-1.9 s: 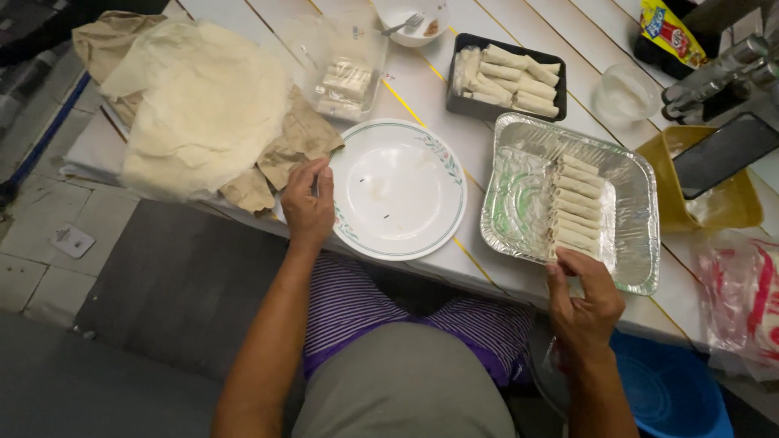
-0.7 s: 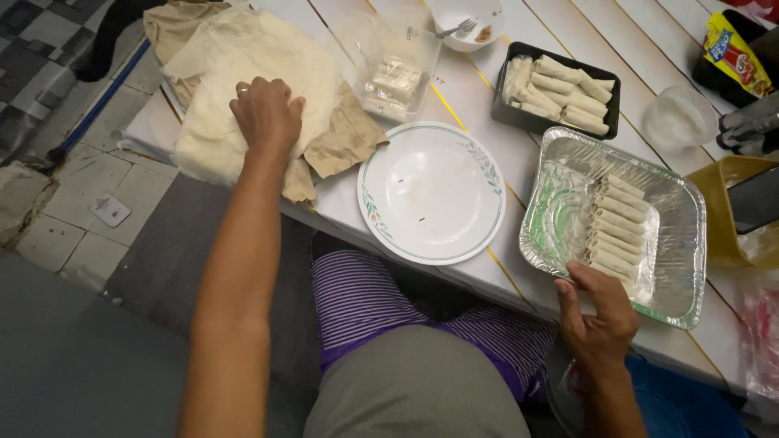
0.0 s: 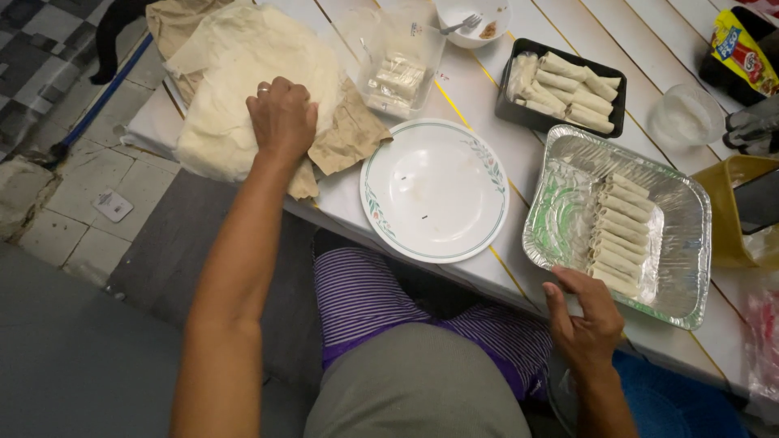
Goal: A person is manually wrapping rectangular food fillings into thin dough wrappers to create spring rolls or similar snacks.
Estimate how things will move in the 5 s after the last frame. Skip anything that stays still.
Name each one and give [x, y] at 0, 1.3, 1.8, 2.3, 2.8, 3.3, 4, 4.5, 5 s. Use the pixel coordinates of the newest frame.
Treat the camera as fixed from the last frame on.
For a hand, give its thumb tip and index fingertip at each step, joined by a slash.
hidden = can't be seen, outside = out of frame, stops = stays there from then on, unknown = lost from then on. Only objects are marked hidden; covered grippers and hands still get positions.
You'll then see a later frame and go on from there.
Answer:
thin round spring roll wrapper: [280, 73] [279, 92] [278, 95] [269, 90] [250, 80] [231, 69] [205, 63] [171, 47] [263, 113]
left hand: [312, 107]/[304, 101] [259, 61]/[262, 71] [268, 76]/[271, 85] [268, 81]/[264, 75] [270, 84]/[265, 75] [252, 76]/[246, 68] [221, 60]/[215, 51] [198, 21]/[190, 16] [290, 74]/[280, 52]
right hand: [549, 284]/[555, 272] [523, 268]/[528, 255] [406, 217]/[409, 199] [338, 140]/[336, 121] [305, 113]/[274, 86] [291, 120]/[277, 97] [292, 128]/[292, 113] [259, 133]/[267, 77] [329, 104]/[325, 105]

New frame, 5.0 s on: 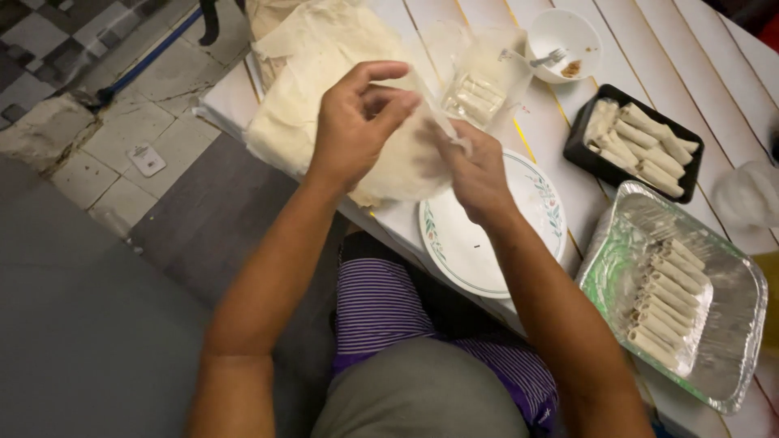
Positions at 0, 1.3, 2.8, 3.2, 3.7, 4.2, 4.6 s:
thin round spring roll wrapper: [408, 146] [499, 256] [491, 255] [486, 253] [485, 252] [476, 249] [482, 258]
left hand: [415, 98]/[407, 73] [500, 221]/[500, 215] [486, 222]/[481, 221] [481, 218]/[473, 217] [484, 215]/[479, 213] [476, 210]/[468, 211] [482, 222]/[478, 201]
right hand: [435, 130]/[426, 127] [527, 241]/[529, 245] [555, 225]/[544, 223] [558, 228]/[548, 221] [556, 229]/[551, 219] [523, 246]/[528, 242] [518, 249]/[521, 247]

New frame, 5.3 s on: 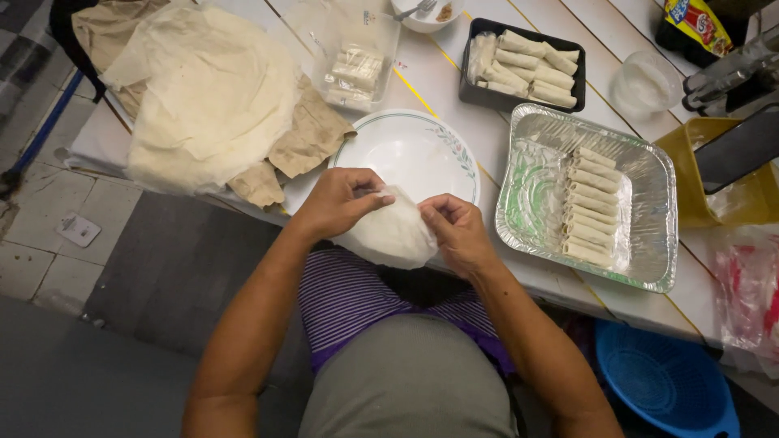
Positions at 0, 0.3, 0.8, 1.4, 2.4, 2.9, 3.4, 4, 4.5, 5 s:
thin round spring roll wrapper: [389, 229] [391, 229] [381, 239] [391, 232] [390, 227] [386, 223] [396, 222] [390, 227] [388, 247] [387, 240]
left hand: [389, 199]/[386, 196] [388, 199]/[386, 204] [395, 194]/[400, 206] [393, 210]/[390, 208] [385, 210]/[397, 196] [375, 208]/[387, 190] [388, 205]/[400, 186] [378, 207]/[392, 184] [385, 223]/[397, 193] [388, 227]/[395, 202]
right hand: [421, 208]/[418, 209] [423, 202]/[419, 200] [398, 200]/[398, 195] [416, 186]/[412, 189] [438, 193]/[444, 190] [529, 221]/[531, 210] [507, 139]/[506, 141] [407, 214]/[404, 206] [389, 247]/[386, 215] [391, 235]/[403, 225]

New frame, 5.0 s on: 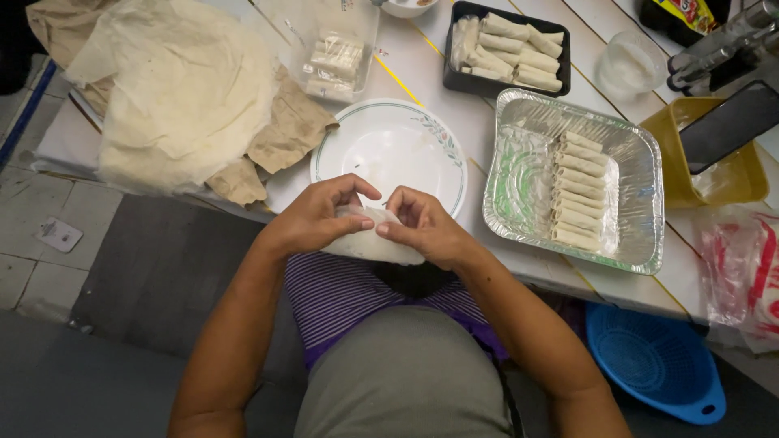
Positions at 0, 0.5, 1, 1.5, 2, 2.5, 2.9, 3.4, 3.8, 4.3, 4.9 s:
thin round spring roll wrapper: [371, 237] [386, 230] [368, 230] [355, 222] [352, 218] [350, 220] [350, 231] [349, 232] [351, 231] [348, 231] [359, 229]
left hand: [372, 224]/[379, 198] [354, 224]/[348, 218] [351, 193]/[347, 194] [338, 188]/[336, 186] [328, 178]/[328, 175] [324, 183]/[323, 184] [309, 198]/[306, 196] [308, 210]/[307, 210] [314, 222]/[303, 211] [309, 223]/[298, 210] [319, 222]/[308, 209]
right hand: [376, 232]/[387, 221] [405, 212]/[418, 210] [400, 226]/[414, 220] [399, 234]/[410, 222] [404, 215]/[416, 195] [393, 221]/[407, 215] [397, 207]/[401, 206] [382, 204]/[389, 192] [380, 196]/[380, 189] [387, 188]/[386, 181] [380, 187]/[381, 180]

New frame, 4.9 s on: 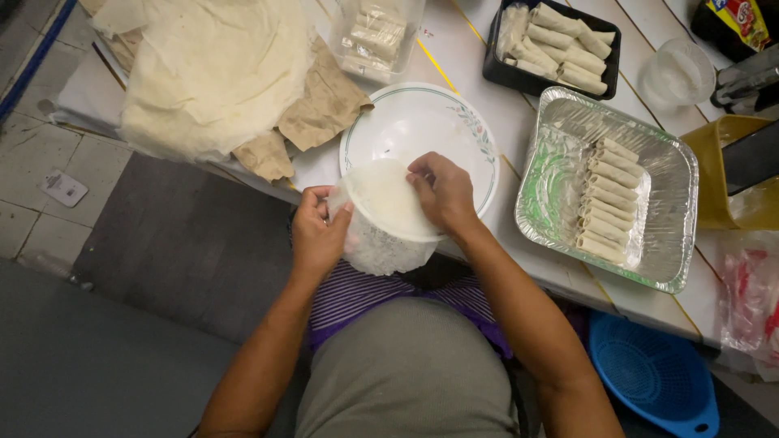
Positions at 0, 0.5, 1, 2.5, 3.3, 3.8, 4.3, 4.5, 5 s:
thin round spring roll wrapper: [386, 218] [382, 204] [402, 214] [398, 216] [397, 221] [396, 223] stops
left hand: [347, 207]/[335, 192] [364, 213]/[334, 174] [408, 197]/[401, 151] [391, 200]/[384, 184] [398, 207]/[395, 191] [395, 210]/[393, 192] [399, 208]/[399, 191] [396, 210]/[397, 193] [398, 215]/[399, 196]
right hand: [412, 177]/[414, 170] [424, 178]/[426, 175] [420, 190]/[423, 182] [414, 188]/[417, 185] [404, 192]/[405, 189] [402, 193]/[404, 185] [402, 191]/[403, 189] [406, 188]/[405, 186] [397, 197]/[398, 192]

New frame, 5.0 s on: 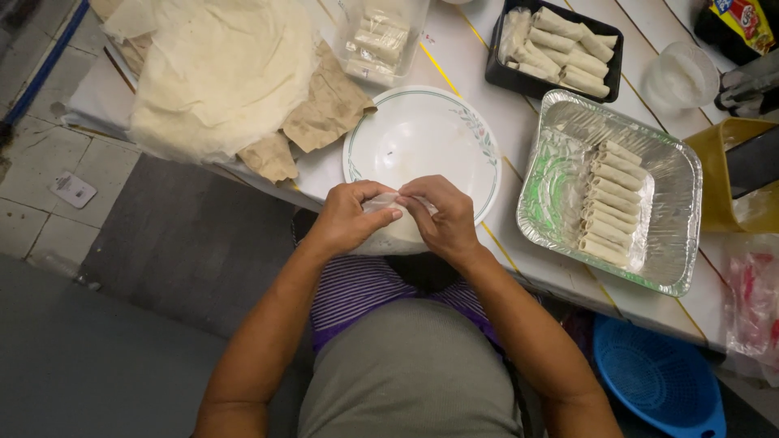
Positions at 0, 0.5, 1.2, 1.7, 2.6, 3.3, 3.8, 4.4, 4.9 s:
thin round spring roll wrapper: [396, 227] [397, 225] [396, 222] [398, 224] [399, 223] [400, 220] [394, 210] [392, 200] [388, 189]
left hand: [400, 216]/[401, 198] [404, 214]/[403, 195] [398, 212]/[397, 196] [397, 214]/[399, 199] [392, 212]/[391, 202] [392, 216]/[381, 207] [375, 205]/[366, 204] [370, 208]/[361, 195] [353, 184]/[349, 180]
right hand: [399, 198]/[400, 193] [404, 188]/[404, 191] [406, 195]/[406, 186] [408, 188]/[405, 189] [415, 193]/[413, 192] [422, 186]/[422, 186] [435, 181]/[435, 180] [434, 166]/[430, 175] [437, 179]/[438, 159]

